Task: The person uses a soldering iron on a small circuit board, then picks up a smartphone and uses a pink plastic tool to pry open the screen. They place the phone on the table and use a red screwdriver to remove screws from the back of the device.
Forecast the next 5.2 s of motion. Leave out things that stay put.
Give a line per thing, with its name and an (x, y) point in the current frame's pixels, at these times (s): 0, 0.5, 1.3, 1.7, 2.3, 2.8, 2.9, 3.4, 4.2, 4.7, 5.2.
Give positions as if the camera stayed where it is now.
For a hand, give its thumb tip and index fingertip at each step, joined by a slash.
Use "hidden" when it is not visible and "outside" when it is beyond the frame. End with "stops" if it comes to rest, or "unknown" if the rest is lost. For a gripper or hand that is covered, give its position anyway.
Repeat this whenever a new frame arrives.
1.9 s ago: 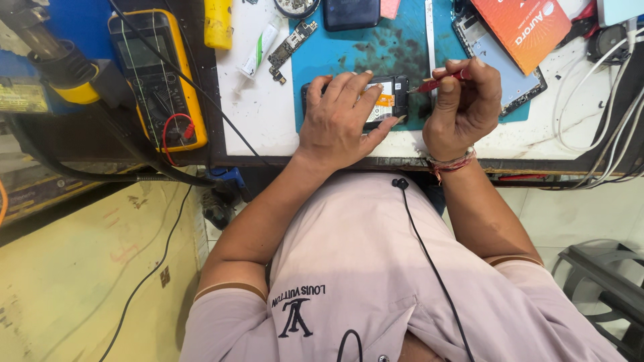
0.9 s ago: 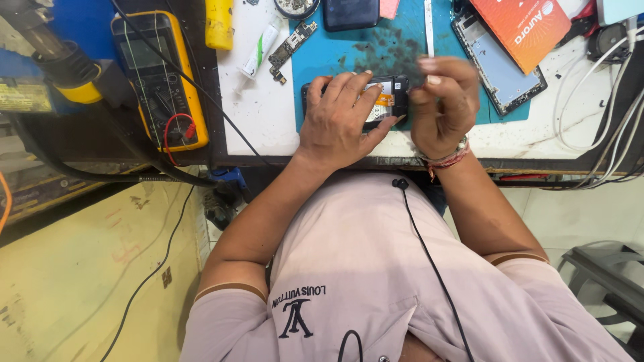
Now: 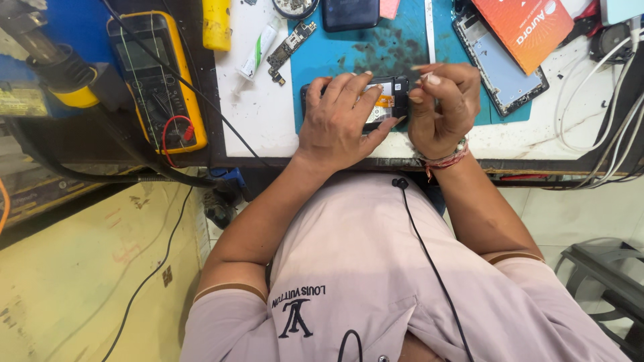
red screwdriver: (422, 83) (424, 80) (429, 77) (437, 81) (439, 86) (420, 98) (413, 93) (413, 93) (419, 86) (407, 91) (417, 85)
left hand: (392, 121)/(375, 88) (392, 121)/(374, 87) (392, 121)/(374, 87) (382, 108)/(377, 101) (390, 123)/(373, 91) (392, 122)/(377, 92) (392, 122)/(378, 91) (390, 121)/(377, 90) (390, 122)/(373, 92) stops
right hand: (423, 82)/(429, 70) (432, 83)/(432, 70) (443, 79)/(457, 55) (458, 80)/(488, 55) (447, 92)/(478, 69) (415, 100)/(431, 94) (414, 92)/(417, 83) (419, 88)/(415, 79) (430, 87)/(442, 69) (408, 91)/(417, 82) (417, 87)/(434, 66)

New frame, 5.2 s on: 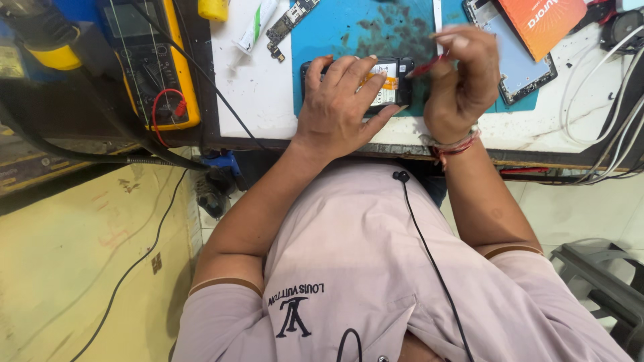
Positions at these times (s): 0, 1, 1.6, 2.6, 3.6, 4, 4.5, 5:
red screwdriver: (429, 65) (415, 66) (427, 59) (471, 37) (450, 79) (425, 84) (425, 86) (416, 85)
left hand: (395, 109)/(378, 76) (395, 108)/(380, 75) (394, 109)/(380, 74) (422, 69)/(411, 64) (380, 88)/(371, 66) (394, 111)/(382, 87) (394, 112)/(382, 87) (396, 115)/(396, 73)
right hand: (428, 67)/(448, 45) (422, 65)/(424, 49) (433, 61)/(436, 41) (495, 38)/(535, 11) (456, 81)/(487, 58) (434, 85)/(437, 78) (417, 87)/(436, 81) (424, 95)/(423, 80)

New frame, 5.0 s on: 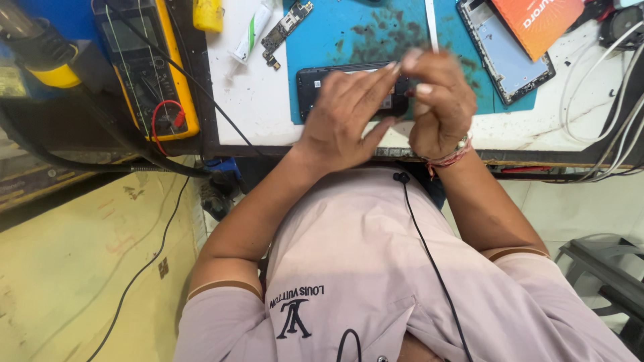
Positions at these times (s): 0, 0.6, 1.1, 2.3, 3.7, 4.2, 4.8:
red screwdriver: (411, 92) hidden hidden (443, 76) (429, 89) (403, 96) (405, 93)
left hand: (392, 121)/(390, 79) (415, 109)/(429, 83) (421, 99)/(427, 69) (395, 117)/(383, 87) (381, 97)/(373, 91) (381, 95)/(374, 91) (376, 80)/(389, 38)
right hand: (418, 101)/(417, 86) (418, 133)/(421, 94) (426, 125)/(429, 86) (457, 77)/(485, 52) (435, 96)/(458, 79) (396, 97)/(409, 93) (402, 95)/(414, 90)

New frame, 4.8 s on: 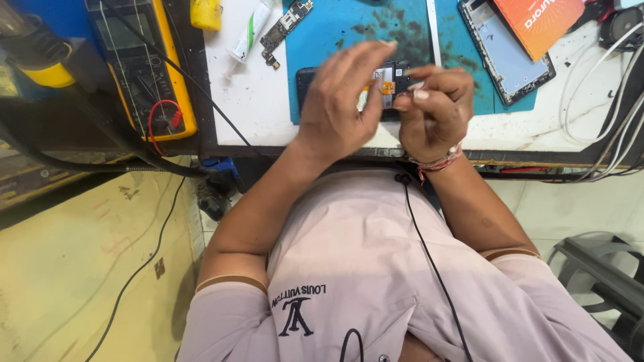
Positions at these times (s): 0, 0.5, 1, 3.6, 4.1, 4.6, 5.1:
red screwdriver: (408, 94) (401, 98) hidden (415, 88) (444, 74) (460, 86) (443, 96)
left hand: (378, 80)/(392, 39) (400, 110)/(412, 74) (403, 115)/(416, 88) (335, 9)/outside (399, 102)/(395, 86) (369, 47)/(367, 5) (385, 115)/(374, 68)
right hand: (404, 96)/(417, 91) (407, 131)/(409, 97) (402, 128)/(406, 100) (413, 91)/(425, 74) (460, 77)/(499, 50) (463, 92)/(503, 68) (447, 99)/(477, 80)

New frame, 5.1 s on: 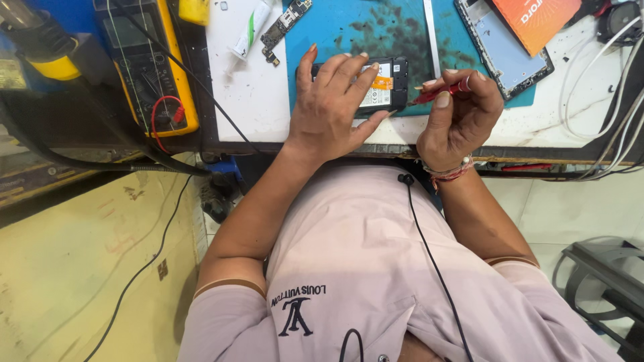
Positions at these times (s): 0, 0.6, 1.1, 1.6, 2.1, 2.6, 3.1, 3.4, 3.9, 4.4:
red screwdriver: (441, 93) (424, 103) (425, 102) (413, 105) (416, 102) (418, 93) (419, 92) (425, 93) (423, 92) (423, 84)
left hand: (384, 112)/(372, 66) (385, 112)/(369, 67) (385, 108)/(367, 62) (384, 108)/(367, 64) (386, 110)/(367, 62) (385, 106)/(364, 63) (386, 106)/(366, 61) (388, 108)/(375, 68) (402, 102)/(400, 88) (402, 101)/(400, 86)
right hand: (445, 96)/(475, 76) (425, 107)/(442, 99) (410, 102)/(433, 98) (410, 104)/(420, 104) (403, 107)/(425, 99) (424, 92)/(426, 87) (422, 88)/(431, 79) (440, 95)/(438, 83) (439, 100)/(441, 85) (425, 94)/(442, 75)

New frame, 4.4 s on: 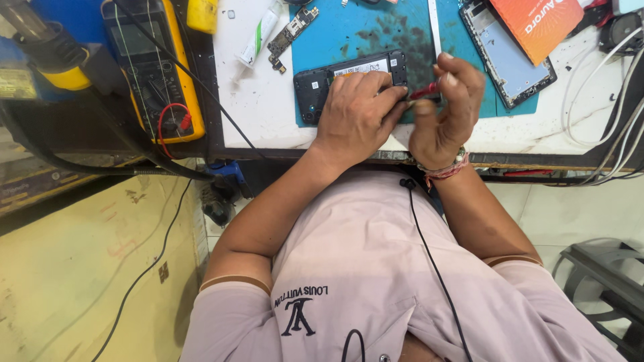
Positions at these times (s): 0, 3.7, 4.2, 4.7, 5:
red screwdriver: (426, 90) (407, 98) (402, 96) (407, 97) (412, 99)
yellow plastic bottle: (202, 15) hidden hidden (226, 13) (226, 13)
right hand: (427, 100)/(444, 83) (408, 97)/(418, 90) (399, 98)/(407, 91) (408, 101)/(414, 92) (421, 100)/(427, 89)

